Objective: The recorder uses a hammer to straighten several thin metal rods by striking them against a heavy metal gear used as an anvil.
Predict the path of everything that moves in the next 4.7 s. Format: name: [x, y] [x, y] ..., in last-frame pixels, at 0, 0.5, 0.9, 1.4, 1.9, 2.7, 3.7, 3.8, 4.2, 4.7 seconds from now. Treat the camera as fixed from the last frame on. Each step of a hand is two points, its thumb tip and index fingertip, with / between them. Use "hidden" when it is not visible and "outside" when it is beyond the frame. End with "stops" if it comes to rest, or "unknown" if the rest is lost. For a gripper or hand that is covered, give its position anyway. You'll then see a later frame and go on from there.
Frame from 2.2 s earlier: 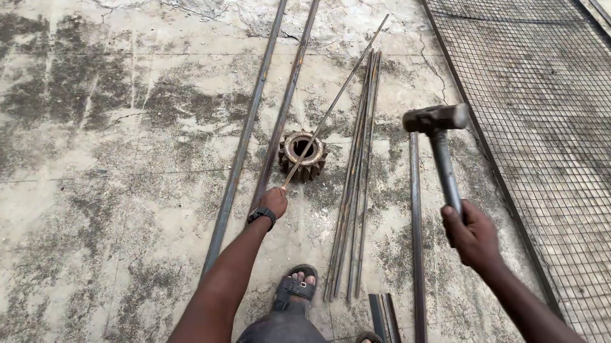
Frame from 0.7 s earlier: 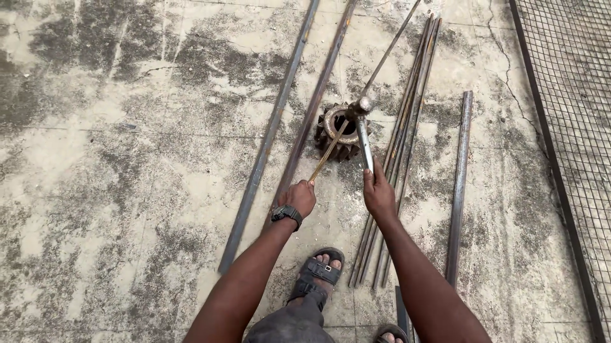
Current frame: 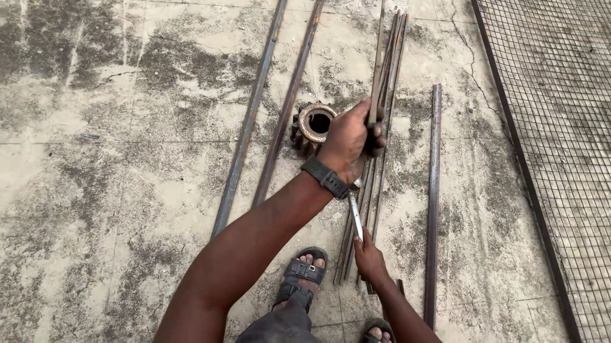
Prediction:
steel-handled hammer: [355, 212] [353, 217] [352, 219] [351, 224] [376, 127] [346, 222] [348, 219] [347, 221] [352, 216] [331, 149]
thin rusty square metal rod: [379, 48] [389, 38] [384, 43] [331, 96] [329, 88] [343, 79] [371, 41] [359, 64] [313, 121] [310, 149]
left hand: [364, 98]/[380, 116] [383, 68]/[410, 86] [376, 73]/[414, 78] [282, 181]/[283, 195] [302, 159]/[302, 170] [326, 119]/[339, 127] [362, 57]/[394, 66] [352, 81]/[372, 92] [276, 223]/[279, 235] [266, 289]/[270, 300]
right hand: [356, 239]/[366, 227] [353, 242]/[364, 229] [351, 244]/[360, 229] [351, 252]/[361, 243] [361, 175]/[379, 154] [345, 248]/[357, 236] [344, 245]/[358, 233] [344, 247]/[358, 234] [351, 248]/[364, 235] [337, 176]/[349, 155]

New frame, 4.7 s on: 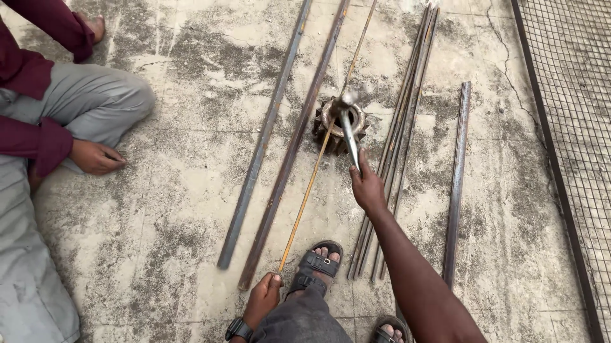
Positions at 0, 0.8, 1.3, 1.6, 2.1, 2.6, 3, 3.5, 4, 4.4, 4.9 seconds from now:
steel-handled hammer: [349, 137] [367, 151] [372, 225] [371, 228] [368, 207] [372, 190] [366, 117] [378, 206] [378, 224] [377, 211] [377, 202]
thin rusty square metal rod: [327, 136] [314, 160] [386, 90] [396, 80] [337, 129] [326, 141] [328, 147] [320, 148] [394, 108] [334, 126] [322, 143]
left hand: [278, 274]/[282, 285] [258, 284]/[268, 292] [371, 131]/[397, 153] [385, 105]/[420, 117] [316, 177]/[331, 190] [270, 273]/[277, 295] [264, 299]/[271, 315] [275, 224]/[289, 237] [375, 104]/[412, 130] [334, 129]/[334, 149] [273, 265]/[278, 290]
right hand: [354, 166]/[368, 145] [368, 179]/[377, 165] [364, 237]/[380, 216] [364, 232]/[378, 217] [365, 234]/[379, 220] [369, 225]/[382, 207] [370, 155]/[387, 134] [373, 228]/[378, 235] [370, 232]/[379, 240] [370, 231]/[378, 241] [375, 229]/[388, 220]

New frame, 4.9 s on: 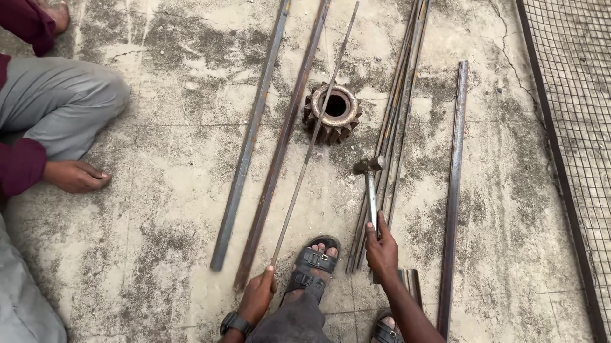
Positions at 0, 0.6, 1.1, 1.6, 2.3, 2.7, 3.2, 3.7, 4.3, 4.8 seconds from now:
steel-handled hammer: [371, 198] [355, 117] [386, 101] [366, 181] [364, 208] [364, 205] [379, 185] [351, 124] [369, 206] [368, 210]
thin rusty square metal rod: [314, 138] [311, 156] hidden hidden [395, 99] [351, 111] [323, 132] [317, 159] [313, 145] [387, 114]
left hand: [267, 266]/[273, 291] [263, 297]/[269, 315] unknown
right hand: [370, 227]/[383, 216] [360, 153]/[368, 136] [378, 145]/[397, 122] [368, 210]/[378, 195] [362, 233]/[374, 216] [362, 233]/[375, 216] [374, 222]/[388, 205] [358, 159]/[366, 141] [370, 236]/[380, 223] [367, 234]/[378, 221]

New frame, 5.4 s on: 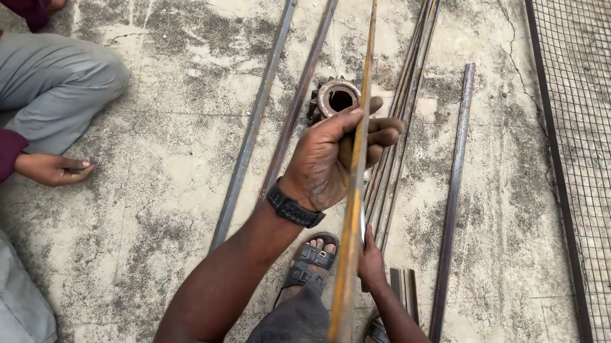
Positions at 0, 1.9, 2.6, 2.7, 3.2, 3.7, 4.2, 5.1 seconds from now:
steel-handled hammer: [363, 221] [363, 239] [363, 239] [363, 239] [363, 239] [363, 239] [363, 239] [357, 251]
thin rusty square metal rod: [363, 124] [290, 180] [298, 151] stops
thin rusty square metal rod: hidden hidden [407, 132] [409, 130] [419, 123] [388, 98] [431, 26] [419, 33]
left hand: [349, 107]/[375, 102] [242, 316]/[242, 319] [267, 277]/[259, 270] [276, 271]/[271, 263] [327, 233]/[326, 226] [360, 189]/[367, 197] [411, 87]/[452, 90] [404, 91]/[442, 90]
right hand: [356, 243]/[370, 225] [359, 261]/[366, 251] [370, 264]/[381, 256] [373, 260]/[382, 256] [399, 202]/[400, 200] [380, 181]/[367, 183] [371, 204]/[379, 207] [357, 252]/[349, 266]

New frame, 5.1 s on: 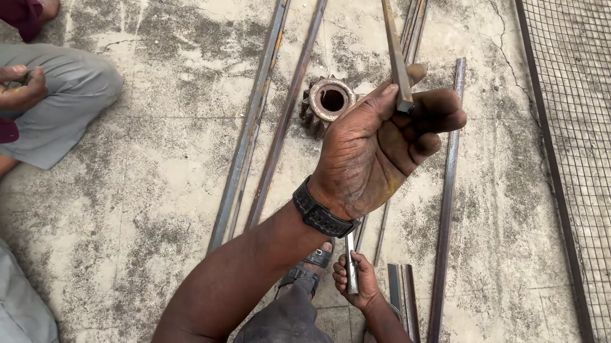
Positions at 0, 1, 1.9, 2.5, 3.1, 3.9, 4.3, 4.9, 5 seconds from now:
steel-handled hammer: [350, 250] [357, 201] [346, 205] [353, 230] [360, 253] [364, 259] [358, 264] [376, 136] [360, 116]
thin rusty square metal rod: [391, 33] [315, 134] [298, 155] [403, 128] [411, 127] [395, 123] [315, 175] [332, 96] [330, 101]
left hand: [381, 90]/[416, 88] [265, 277]/[270, 280] [237, 309]/[254, 308] outside outside outside [269, 330]/outside [294, 221]/[293, 230] [296, 222]/[294, 230]
right hand: [352, 251]/[344, 264] [356, 237]/[352, 250] [346, 219]/[351, 235] [349, 249]/[350, 234] [356, 263]/[360, 251] [364, 275]/[366, 264] [352, 280]/[353, 281] [364, 185]/[385, 163] [353, 166]/[371, 144]

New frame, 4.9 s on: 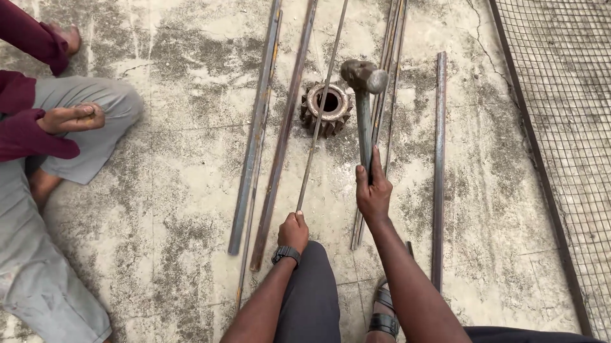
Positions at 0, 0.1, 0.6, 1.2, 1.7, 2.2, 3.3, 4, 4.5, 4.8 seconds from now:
steel-handled hammer: [364, 124] [349, 109] [363, 199] [360, 223] [364, 233] [369, 217] [360, 170] [342, 242] stops
thin rusty square metal rod: [325, 95] [324, 100] [321, 119] [373, 68] [325, 120] [302, 150] [308, 172] [291, 143] stops
thin dark metal rod: [393, 110] [393, 110] [393, 110] [393, 110] [393, 110] [393, 110] [393, 110] [401, 109] [396, 119] [397, 128]
left hand: [300, 211]/[300, 221] [301, 212]/[301, 221] [293, 235]/[304, 248] [403, 134]/[427, 155] [332, 146]/[336, 158] [266, 272]/[266, 297] [267, 309]/[272, 325] [259, 265]/[244, 255] [265, 287]/[256, 277] [266, 280]/[263, 279]
right hand: [358, 169]/[375, 148] [347, 154]/[362, 133] [363, 223]/[371, 218] [359, 252]/[366, 255] [360, 260]/[368, 263] [368, 249]/[378, 240] [358, 203]/[369, 193] [372, 239]/[384, 236] [370, 243]/[373, 241] [367, 259]/[365, 261]

